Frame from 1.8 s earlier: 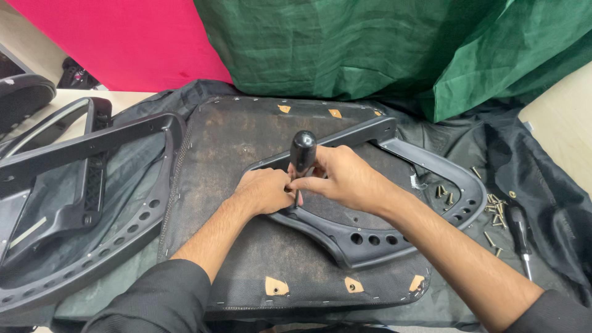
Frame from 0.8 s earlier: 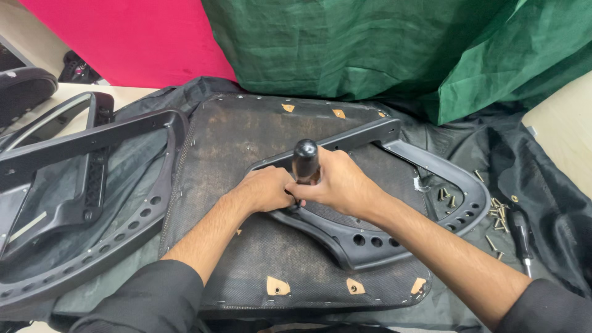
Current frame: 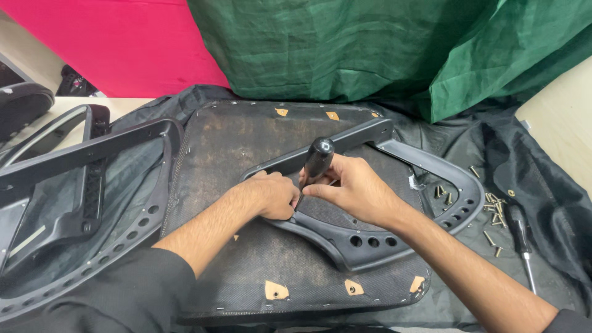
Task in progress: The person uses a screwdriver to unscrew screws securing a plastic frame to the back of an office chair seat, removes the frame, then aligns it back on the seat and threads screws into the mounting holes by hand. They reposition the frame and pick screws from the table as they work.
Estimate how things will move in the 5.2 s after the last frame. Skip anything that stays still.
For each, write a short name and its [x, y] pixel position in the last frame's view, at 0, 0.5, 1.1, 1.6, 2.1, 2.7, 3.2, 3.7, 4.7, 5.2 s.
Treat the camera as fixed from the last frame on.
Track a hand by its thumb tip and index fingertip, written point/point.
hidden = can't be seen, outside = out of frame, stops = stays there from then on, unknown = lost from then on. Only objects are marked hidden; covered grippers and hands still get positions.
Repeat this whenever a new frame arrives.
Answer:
black-handled screwdriver: [314, 168] [336, 173] [349, 169] [328, 173] [324, 165] [305, 164] [306, 168] [303, 165] [295, 166] [288, 167]
left hand: [286, 211]/[289, 212] [266, 193]/[266, 175] [270, 192]/[280, 196] [269, 186]/[279, 188] [269, 186]/[279, 189] [269, 188]/[277, 191] [266, 186]/[279, 193] [272, 185]/[281, 193] [267, 182]/[288, 197] [264, 180]/[289, 197]
right hand: [307, 191]/[304, 177] [323, 189]/[320, 177] [335, 186]/[334, 173] [316, 192]/[317, 178] [312, 186]/[314, 171] [302, 188]/[294, 177] [298, 191]/[290, 177] [296, 189]/[288, 174] [293, 195]/[289, 171] [291, 195]/[296, 175]

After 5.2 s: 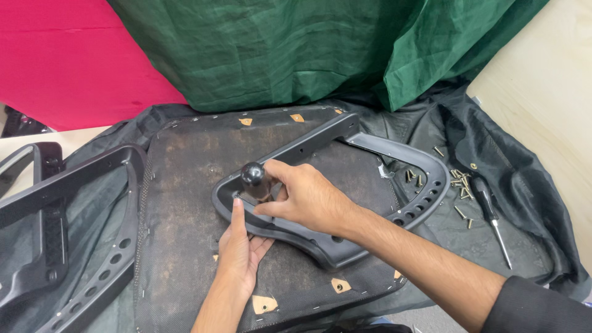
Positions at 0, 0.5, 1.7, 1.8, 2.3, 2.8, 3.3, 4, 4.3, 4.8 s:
black-handled screwdriver: [257, 185] [260, 182] [269, 180] [271, 182] [279, 180] [288, 171] [280, 178] [301, 164] [331, 184] [342, 180]
left hand: [236, 200]/[265, 212] [235, 201]/[265, 212] [236, 204]/[265, 213] [236, 202]/[264, 213] [225, 205]/[263, 214] [227, 205]/[262, 212] [226, 203]/[262, 212] [236, 201]/[261, 218] [220, 203]/[217, 218] [320, 206]/[317, 183]
right hand: [264, 213]/[267, 192] [265, 212]/[264, 187] [262, 206]/[260, 189] [272, 209]/[259, 193] [270, 207]/[265, 192] [271, 199]/[278, 187] [273, 209]/[267, 194] [278, 188]/[283, 178] [338, 188]/[329, 176] [428, 158]/[429, 153]

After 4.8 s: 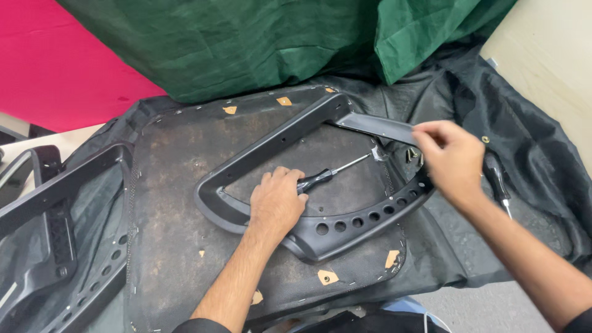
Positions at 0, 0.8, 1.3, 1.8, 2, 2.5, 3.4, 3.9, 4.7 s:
black plastic armrest frame: [322, 224] [333, 220] stops
small silver screw: hidden hidden hidden hidden hidden hidden [431, 172] [450, 151] [266, 168]
left hand: [305, 197]/[302, 174] [322, 188]/[305, 161] [326, 191]/[305, 166] [325, 190]/[306, 165] [324, 191]/[306, 166] [322, 190]/[304, 167] [320, 191]/[302, 167] [310, 193]/[299, 167] [237, 183]/[231, 167]
right hand: [419, 137]/[420, 132] [438, 170]/[439, 166] [427, 169]/[428, 165] [434, 173]/[443, 156] [428, 185]/[438, 165] [453, 173]/[454, 171] [434, 172]/[441, 175] [454, 149]/[458, 150] [270, 171]/[270, 170]

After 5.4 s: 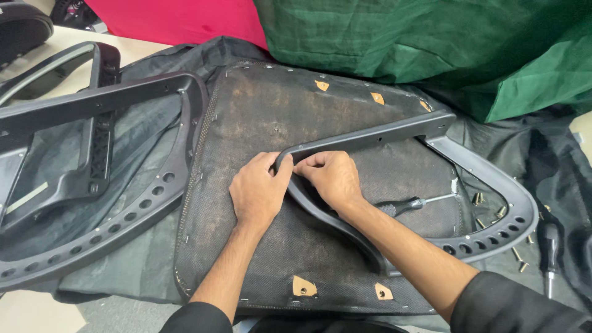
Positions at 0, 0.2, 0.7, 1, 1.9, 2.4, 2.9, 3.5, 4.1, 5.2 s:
black plastic armrest frame: [416, 242] [418, 240] [423, 246] [425, 244] [413, 254] [400, 246] [409, 250] stops
black-handled screwdriver: [413, 203] [413, 203] [413, 203] [413, 203] [413, 203] [399, 215] [429, 183] [521, 160] [487, 172] [359, 132]
small silver screw: [295, 169] [296, 170] [297, 173] [295, 171] [308, 174] [305, 178] [303, 182] [303, 182] [303, 182] [301, 177]
left hand: [288, 158]/[283, 161] [285, 157]/[282, 160] [291, 164]/[286, 167] [290, 161]/[291, 167] [294, 168]/[296, 169] [298, 176]/[296, 170] [303, 179]/[302, 179] [300, 176]/[298, 182] [300, 177]/[297, 184] [295, 157]/[302, 177]
right hand: [300, 169]/[300, 171] [300, 168]/[300, 169] [300, 172]/[303, 174] [298, 173]/[303, 178] [319, 171]/[314, 176] [402, 223]/[397, 203] [412, 196]/[417, 181] [473, 163]/[478, 151] [465, 169]/[465, 160] [337, 146]/[338, 124]

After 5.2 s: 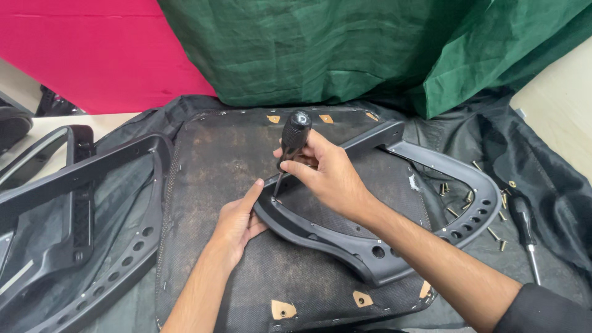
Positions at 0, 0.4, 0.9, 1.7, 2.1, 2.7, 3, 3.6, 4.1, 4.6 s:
black-handled screwdriver: [291, 148] [273, 152] [260, 153] [253, 154] [248, 160] [244, 158] [241, 157] [252, 151] [261, 162] [249, 163]
right hand: [286, 164]/[283, 144] [272, 171]/[269, 149] [263, 173]/[262, 156] [259, 172]/[254, 153] [257, 178]/[255, 163] [254, 179]/[253, 163] [247, 183]/[253, 170] [249, 180]/[248, 166] [255, 186]/[266, 169] [261, 184]/[251, 175]

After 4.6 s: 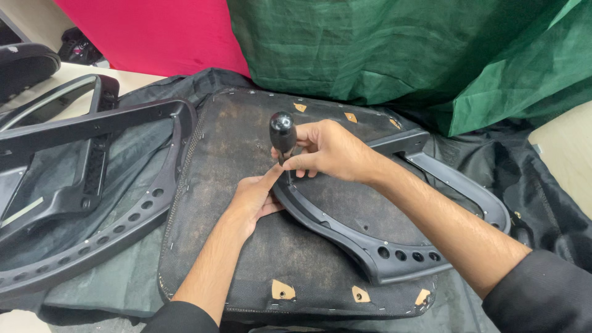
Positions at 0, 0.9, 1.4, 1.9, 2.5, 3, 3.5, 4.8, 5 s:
black plastic armrest frame: [383, 247] [384, 249] [384, 249] [383, 249] [384, 248] [383, 248] [380, 250] [410, 255] [403, 255]
black-handled screwdriver: [283, 142] [294, 137] [283, 151] [294, 141] [288, 142] [289, 144] [294, 148] [530, 264] [520, 265]
left hand: [277, 163]/[287, 183] [279, 165]/[287, 183] [279, 164]/[287, 185] [279, 165]/[287, 185] [279, 164]/[288, 184] [280, 164]/[285, 184] [280, 166]/[287, 183] [399, 295]/[397, 253] [389, 292]/[387, 251]
right hand: [286, 167]/[278, 157] [281, 166]/[292, 150] [287, 175]/[280, 164] [284, 167]/[275, 154] [282, 170]/[287, 156] [287, 167]/[283, 158] [286, 169]/[289, 157] [509, 239]/[513, 240] [512, 237]/[505, 241]

